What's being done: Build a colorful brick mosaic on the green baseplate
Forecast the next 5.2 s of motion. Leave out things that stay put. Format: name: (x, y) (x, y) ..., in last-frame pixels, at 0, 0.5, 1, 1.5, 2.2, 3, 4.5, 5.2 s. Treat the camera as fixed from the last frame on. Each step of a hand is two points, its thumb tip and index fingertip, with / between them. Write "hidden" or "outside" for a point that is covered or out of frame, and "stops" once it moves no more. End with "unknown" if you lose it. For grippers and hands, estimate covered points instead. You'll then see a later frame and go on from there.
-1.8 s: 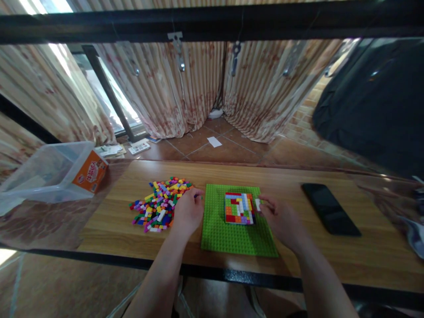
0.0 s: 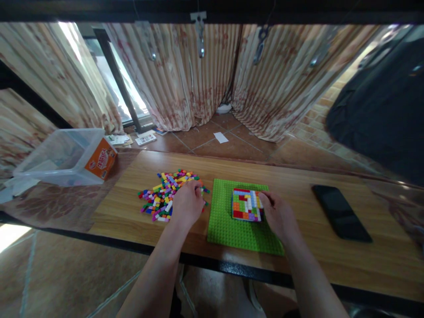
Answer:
magenta brick: hidden hidden hidden (188, 181) (232, 204) (272, 196) (255, 208) hidden
left hand: (196, 189)/(202, 188) (191, 188)/(194, 192) (182, 187)/(188, 183) (184, 179)/(191, 176) (229, 183)/(248, 191) (239, 200)/(241, 201) (247, 214)/(254, 209) (244, 210)/(251, 204)
right hand: (261, 193)/(256, 195) (261, 193)/(255, 196) (262, 194)/(257, 200) (263, 194)/(258, 201) (236, 208)/(231, 203) (271, 199)/(270, 197) (254, 206)/(259, 205) (263, 203)/(264, 204)

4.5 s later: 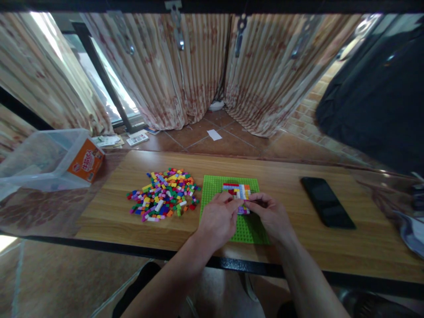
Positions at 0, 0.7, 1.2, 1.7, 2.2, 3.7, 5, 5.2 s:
left hand: (237, 210)/(244, 204) (234, 205)/(240, 199) (232, 203)/(238, 201) (174, 192)/(173, 198) (162, 207)/(160, 208) (223, 197)/(224, 191) (225, 202)/(225, 191) (227, 203)/(223, 188)
right hand: (243, 201)/(248, 200) (252, 198)/(253, 198) (246, 203)/(251, 201) (243, 198)/(247, 200) (253, 195)/(255, 196) (253, 205)/(251, 208) (244, 204)/(249, 206) (252, 198)/(251, 206)

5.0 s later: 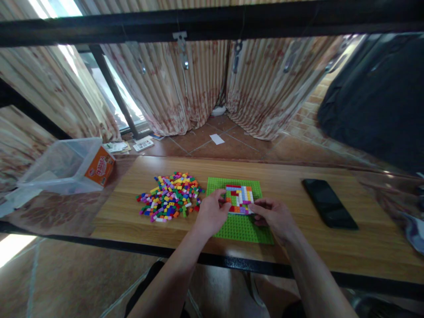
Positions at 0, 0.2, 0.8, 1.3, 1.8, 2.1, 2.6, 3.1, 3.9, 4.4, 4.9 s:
green baseplate with brick mosaic: (237, 208) (237, 208) (257, 214) (245, 212) (235, 211) stops
small dark green brick: hidden hidden hidden hidden hidden hidden hidden (221, 194) (232, 198) (254, 194) (241, 191)
small dark green brick: hidden hidden hidden hidden hidden hidden hidden (218, 193) (226, 195) (211, 187) (215, 193)
left hand: (228, 203)/(228, 193) (230, 204)/(226, 190) (247, 215)/(244, 200) (229, 212)/(233, 201) (198, 197)/(204, 195) (170, 199)/(178, 190) (177, 197)/(177, 191) (222, 199)/(224, 195) (234, 200)/(233, 201) (217, 191)/(217, 191) (218, 197)/(221, 198)
right hand: (246, 205)/(251, 206) (253, 199)/(253, 207) (275, 191)/(267, 198) (259, 191)/(254, 195) (245, 188)/(241, 190) (249, 187)/(246, 188) (252, 187)/(251, 186) (227, 199)/(220, 192) (233, 200)/(231, 202) (256, 196)/(252, 196) (243, 190)/(242, 192)

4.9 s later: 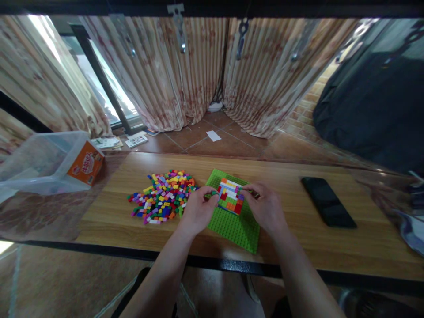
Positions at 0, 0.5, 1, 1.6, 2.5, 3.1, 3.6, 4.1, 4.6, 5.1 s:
small dark green brick: (214, 193) (212, 195) (214, 195) (217, 190) (226, 192) (218, 189) (216, 190) (216, 190) (220, 192) (224, 193)
left hand: (217, 197)/(220, 198) (217, 199)/(222, 198) (218, 199)/(222, 199) (218, 193)/(222, 190) (227, 195)/(229, 194) (221, 193)/(222, 192) (220, 193)/(222, 192) (219, 194)/(222, 192) (221, 196)/(224, 193) (226, 198)/(228, 193)
right hand: (243, 190)/(242, 192) (239, 188)/(242, 186) (236, 189)/(239, 187) (255, 181)/(253, 182) (235, 193)/(228, 191) (247, 192)/(245, 192) (242, 193)/(240, 192) (239, 191)/(243, 191) stops

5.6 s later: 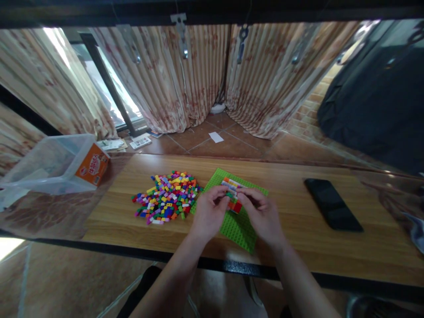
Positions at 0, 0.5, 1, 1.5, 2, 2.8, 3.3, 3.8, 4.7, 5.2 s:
green baseplate with brick mosaic: (233, 207) (233, 207) (233, 207) (233, 207) (235, 207) (239, 213) (238, 211) (238, 216) (237, 211) (237, 211)
small dark green brick: (231, 194) (253, 190) (243, 191) (242, 190) (245, 193) stops
left hand: (229, 199)/(233, 190) (216, 190)/(215, 181) (223, 203)/(220, 189) (223, 203)/(221, 189) (223, 204)/(220, 191) (231, 211)/(225, 199) (232, 211)/(224, 200) (236, 216)/(228, 205) (189, 205)/(194, 202) (190, 204)/(195, 205)
right hand: (239, 196)/(234, 194) (255, 192)/(252, 192) (246, 190)/(247, 192) (243, 189)/(243, 188) (247, 187)/(244, 188) (247, 187)/(246, 194) (272, 181)/(266, 188) (255, 187)/(253, 192) (251, 186)/(249, 188) (251, 186)/(248, 188)

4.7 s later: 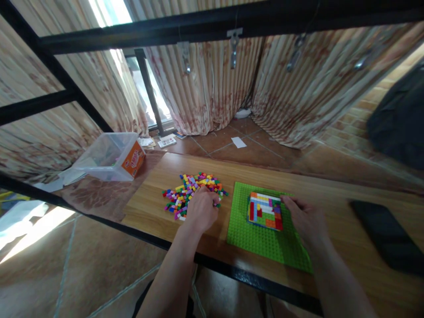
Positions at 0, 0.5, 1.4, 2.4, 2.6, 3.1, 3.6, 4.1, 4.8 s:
tiny green brick: hidden hidden hidden (251, 204) (252, 205) (257, 204) (284, 201) (275, 204) hidden
left hand: (214, 207)/(219, 205) (215, 206)/(219, 207) (217, 205)/(218, 206) (254, 208)/(254, 207) (258, 208)/(257, 207) (257, 206)/(255, 205) (251, 205)/(251, 205) (250, 205)/(250, 205) (254, 208)/(255, 208)
right hand: (283, 197)/(278, 199) (282, 197)/(277, 199) (283, 197)/(277, 198) (257, 207)/(250, 201) (257, 207)/(248, 202) (262, 207)/(252, 200) (288, 204)/(282, 201) (277, 204)/(275, 201) (276, 205)/(278, 196)

